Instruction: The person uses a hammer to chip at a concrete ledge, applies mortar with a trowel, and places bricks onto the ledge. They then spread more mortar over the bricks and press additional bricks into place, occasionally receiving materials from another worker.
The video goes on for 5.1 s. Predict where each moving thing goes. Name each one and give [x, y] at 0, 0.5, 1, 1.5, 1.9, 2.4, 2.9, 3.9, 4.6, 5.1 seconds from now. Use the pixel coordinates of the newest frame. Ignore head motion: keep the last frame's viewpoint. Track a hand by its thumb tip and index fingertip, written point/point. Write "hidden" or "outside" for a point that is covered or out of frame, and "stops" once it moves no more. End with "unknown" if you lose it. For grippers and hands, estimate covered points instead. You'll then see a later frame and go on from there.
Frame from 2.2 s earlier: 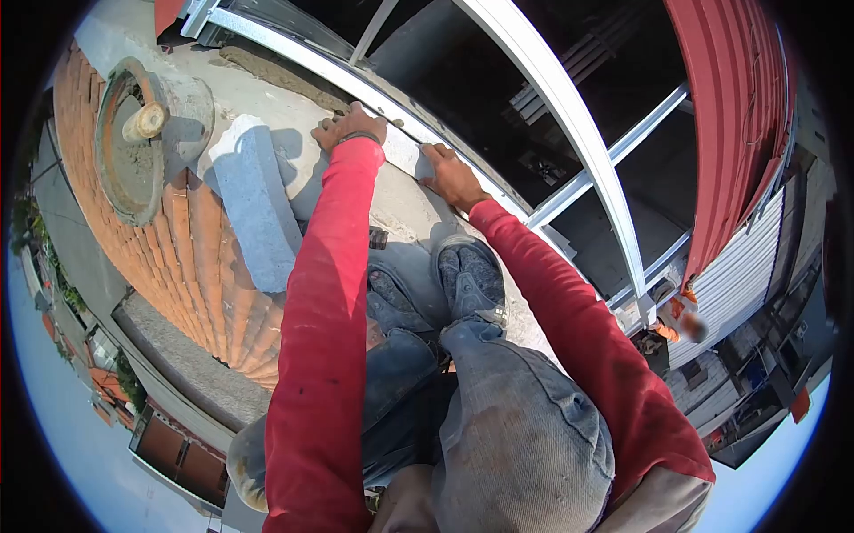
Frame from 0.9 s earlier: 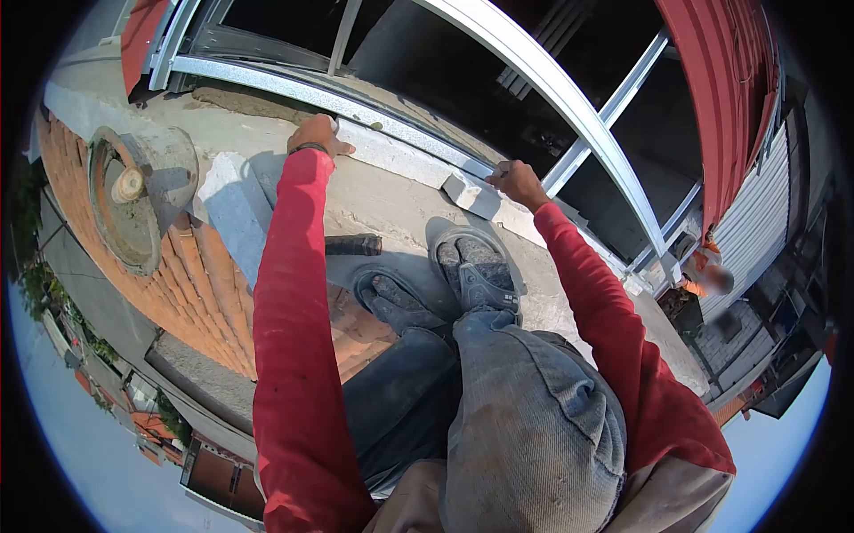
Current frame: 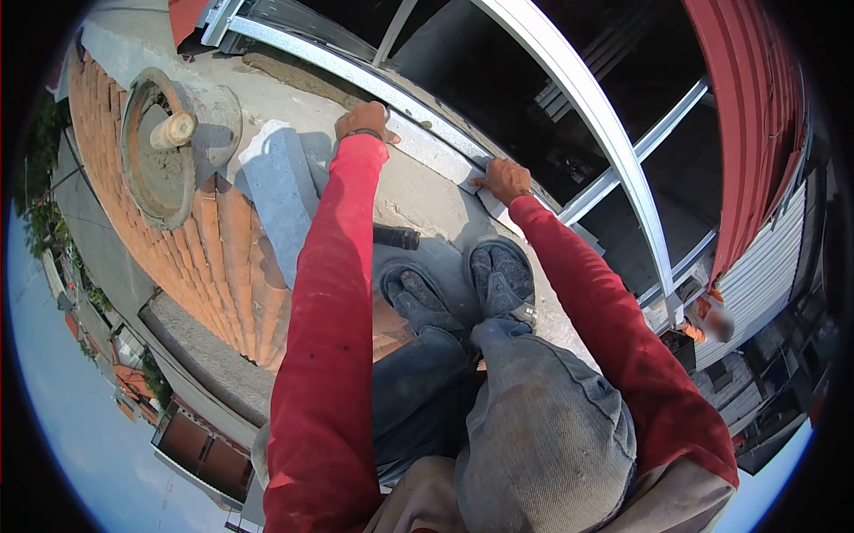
white lightweight brick: [430, 152] [432, 151] [423, 152] [423, 152] [423, 152] [423, 152] [423, 152] [423, 152] [447, 162] [436, 162]
white lightweight brick: [280, 197] [280, 197] [287, 202] [290, 215] stops
mortar bucket: [173, 147] [173, 147] [173, 147] [172, 153] [177, 139] [180, 162] [175, 162] [173, 196] stops
wooden-handled trowel: [166, 135] [166, 135] [166, 135] [165, 153] [152, 118] [149, 75] [239, 97] [162, 144] [134, 163] [184, 145]
left hand: [393, 140]/[377, 120] [396, 142]/[378, 124] [269, 161]/[224, 171] [134, 213]/[157, 185] [135, 207]/[148, 189] [138, 227]/[153, 218] [127, 219]/[143, 211] [141, 262]/[152, 256] [414, 115]/[391, 121] [412, 119]/[394, 120]
right hand: [471, 186]/[493, 175] [470, 186]/[493, 176] [444, 130]/[449, 129] [125, 165]/[123, 148] [145, 107]/[125, 97] [153, 79]/[114, 99] [230, 122]/[222, 97] [163, 155]/[167, 140] [157, 147]/[181, 111] [178, 168]/[267, 73]

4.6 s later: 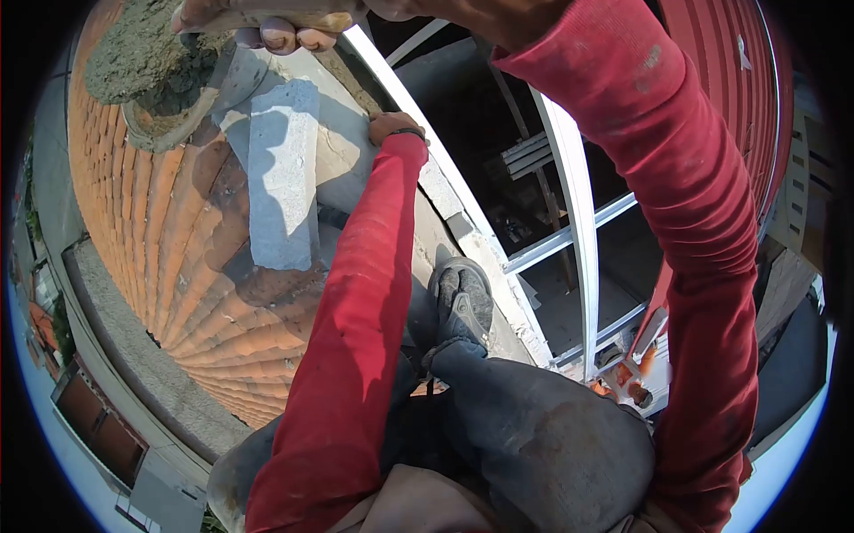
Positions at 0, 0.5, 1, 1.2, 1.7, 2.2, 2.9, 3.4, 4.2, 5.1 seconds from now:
white lightweight brick: [435, 184] [431, 179] [390, 149] [361, 142] [288, 160] [274, 168] [177, 230] [168, 215] [162, 208] [186, 228]
mortar bucket: [187, 104] [187, 104] [187, 104] [187, 104] [187, 104] [187, 104] [187, 104] [169, 64] [138, 67] [181, 94]
wooden-handled trowel: [187, 27] [301, 21] [624, 231] [576, 245] [473, 211] [495, 202] [156, 53] outside [267, 45] [464, 135]
left hand: [418, 130]/[394, 129] [421, 132]/[402, 128] [386, 134]/[339, 117] [352, 113]/[270, 85] [237, 152]/[206, 149] [82, 247]/[50, 248] [123, 147]/[139, 136] [140, 129]/[148, 118] [126, 111]/[132, 99] [142, 148]/[161, 136]
right hand: outside [548, 24]/[497, 19] [668, 312]/[659, 254] [610, 290]/[602, 267] [483, 239]/[486, 226] [519, 240]/[527, 212] [147, 23]/[157, 20] outside [251, 39]/[288, 51] [501, 164]/[495, 154]

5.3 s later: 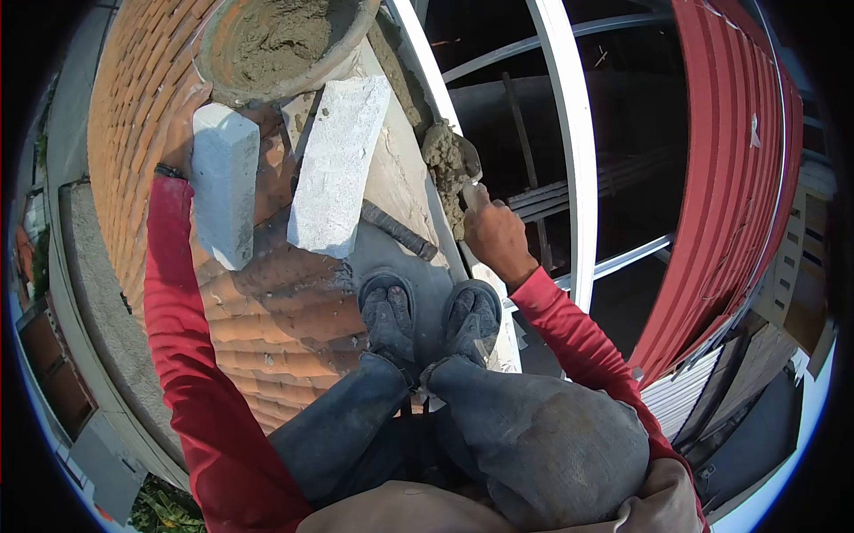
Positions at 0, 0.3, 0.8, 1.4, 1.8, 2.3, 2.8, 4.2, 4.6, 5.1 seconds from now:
white lightweight brick: [224, 184] [219, 175] [221, 143] [256, 151] [265, 152] [225, 178] [230, 183] [272, 166] [266, 166] [243, 172]
mortar bucket: [284, 40] [283, 47] outside outside outside [307, 1] [294, 20] [327, 1] outside [295, 2]
wooden-handled trowel: [471, 183] [520, 113] outside [405, 35] [414, 63] [547, 85] [449, 139] [436, 12] [394, 72] [460, 34]
left hand: [199, 95]/[207, 84] [207, 80]/[221, 81] [230, 40]/[238, 39] [272, 51]/[257, 24] [277, 61]/[259, 35] [210, 77]/[223, 69] [203, 87]/[215, 83] [290, 70]/[270, 34] [274, 73]/[261, 42] [222, 78]/[224, 55]
right hand: [472, 214]/[482, 189] [545, 186]/[555, 132] outside [436, 41]/[427, 31] [452, 76]/[441, 76] [619, 127]/[579, 109] [451, 189]/[456, 153] [467, 21]/outside [437, 89]/[421, 82] [529, 66]/[493, 48]

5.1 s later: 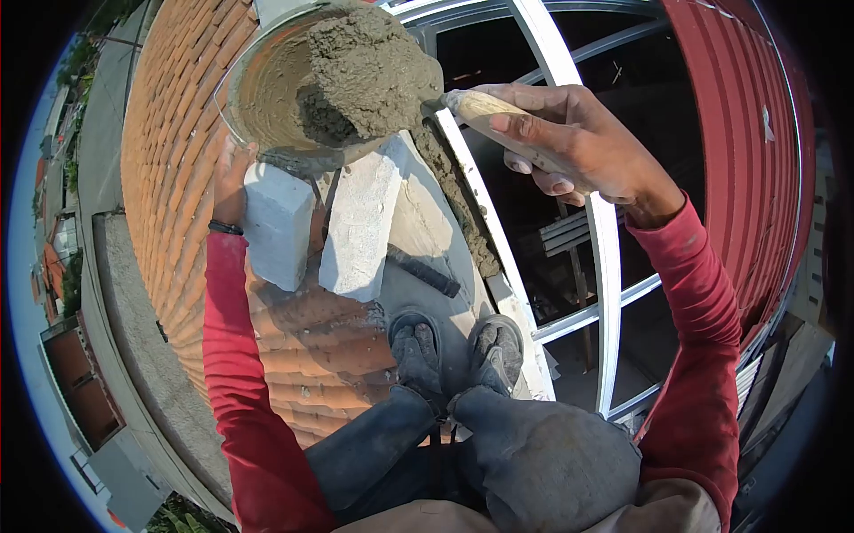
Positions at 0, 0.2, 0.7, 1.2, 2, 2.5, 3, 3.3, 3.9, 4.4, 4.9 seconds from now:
white lightweight brick: [278, 224] [278, 227] [276, 229] [287, 203] [299, 211] [291, 211] [296, 207] [296, 206] [300, 204] [316, 193] [304, 196]
mortar bucket: [300, 91] [301, 90] [304, 88] [373, 83] [377, 107] [354, 111] [359, 118] [362, 123] [380, 96] [394, 97] [389, 80]
wooden-handled trowel: [443, 101] [502, 86] [443, 139] [392, 49] [444, 100] [426, 144] [520, 261] [556, 207] [419, 43] [423, 41] [412, 123]
left hand: [251, 141]/[251, 118] [243, 152]/[256, 140] [241, 155]/[252, 145] [300, 123]/[281, 84] [305, 142]/[288, 105] [275, 124]/[273, 95] [280, 121]/[281, 93] [289, 125]/[282, 93] [311, 131]/[288, 86] [336, 116]/[314, 70] [313, 122]/[297, 86]
right hand: [503, 124]/[476, 108] [570, 113]/[532, 93] [446, 186]/[452, 149] [440, 79]/[405, 44] [480, 113]/[473, 99] [478, 183]/[456, 155] [526, 304]/[532, 271] [577, 278]/[581, 228] [459, 85]/[451, 75] [449, 67]/[440, 54] [450, 147]/[436, 138]

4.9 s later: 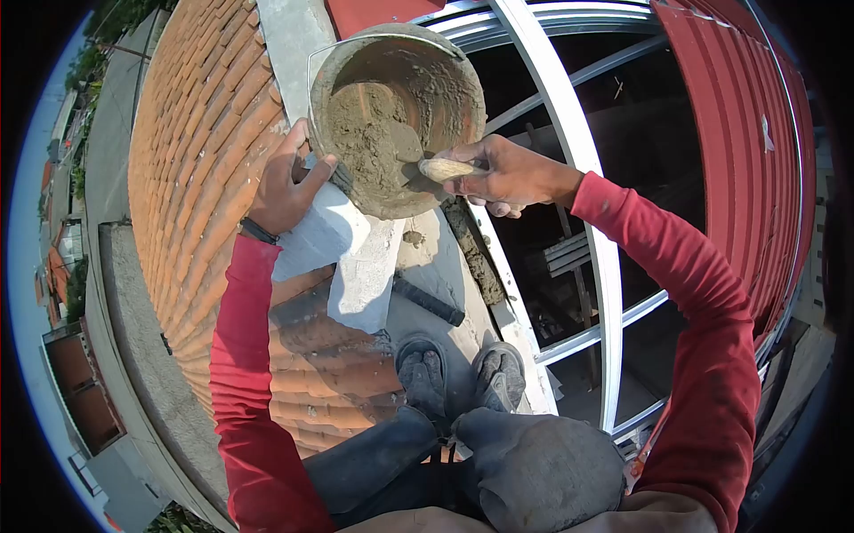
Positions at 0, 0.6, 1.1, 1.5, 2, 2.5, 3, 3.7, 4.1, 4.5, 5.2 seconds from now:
white lightweight brick: [316, 233] [278, 254] [273, 254] [271, 238] [281, 230] [277, 239] [284, 237] [282, 247] [287, 241] [274, 253] [261, 269]
mortar bucket: [396, 120] [283, 125] [293, 114] [349, 120] [352, 111] [345, 114] [350, 109] [329, 115] [279, 108] [283, 106] [283, 122]
wooden-handled trowel: [419, 167] [492, 124] [430, 94] [399, 85] [362, 127] [336, 118] [353, 85] [344, 163] [381, 54] [395, 59] [309, 100]
left hand: [324, 162]/[307, 125] [227, 191]/[240, 183] [236, 179]/[235, 161] [279, 154]/[265, 113] [294, 159]/[283, 112] [276, 162]/[260, 121] [292, 150]/[280, 113] [272, 170]/[265, 141] [237, 171]/[249, 161] [237, 163]/[255, 164] [192, 180]/[202, 173]
right hand: [456, 191]/[442, 180] [547, 170]/[504, 152] [429, 148]/[451, 109] [426, 131]/[423, 97] [402, 151]/[379, 130] [382, 145]/[361, 127] [395, 122]/[389, 104] [365, 169]/[376, 183] [432, 94]/[409, 87] [395, 113]/[412, 75] [398, 163]/[416, 129]

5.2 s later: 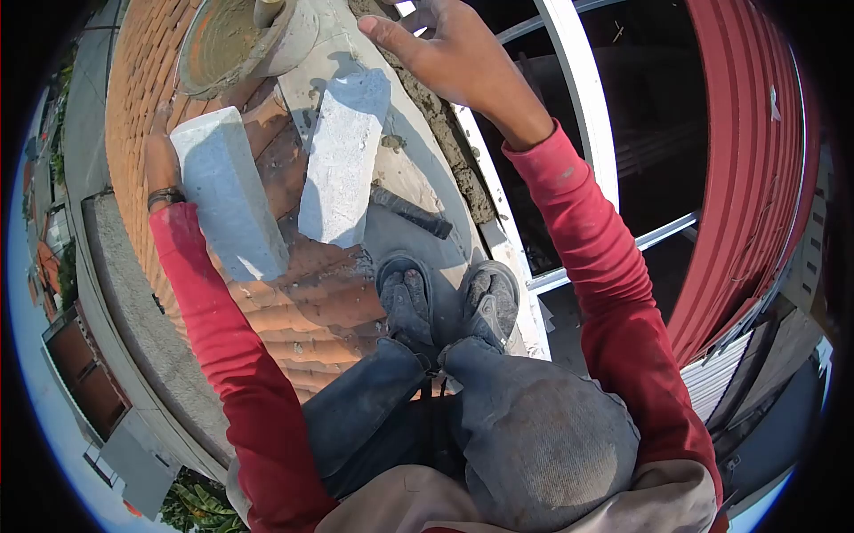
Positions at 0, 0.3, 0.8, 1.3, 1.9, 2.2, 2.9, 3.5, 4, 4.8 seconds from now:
white lightweight brick: [227, 193] [337, 136] [482, 168] [468, 169] [472, 187] [475, 187] [475, 189] [473, 186] stops
black-handled hammer: [399, 207] [399, 207] [399, 207] [399, 207] [399, 207] [399, 207] [399, 207] [399, 207] [399, 207] [388, 172]
left hand: [150, 109]/[163, 103] [208, 15]/[263, 4] [362, 55]/[368, 45] [358, 76]/[357, 69] [465, 138]/[455, 112] [456, 161]/[445, 139] [460, 157]/[444, 135] [464, 150]/[444, 137] [419, 88]/[394, 54] [331, 123]/[288, 104]
right hand: [366, 38]/[390, 11] [348, 188]/[385, 92] [480, 178]/[506, 155] [461, 189]/[488, 166] [497, 237]/[500, 209] [492, 238]/[499, 209] [493, 236]/[495, 207] [490, 230]/[495, 216] [501, 194]/[509, 189] [409, 185]/[424, 159]

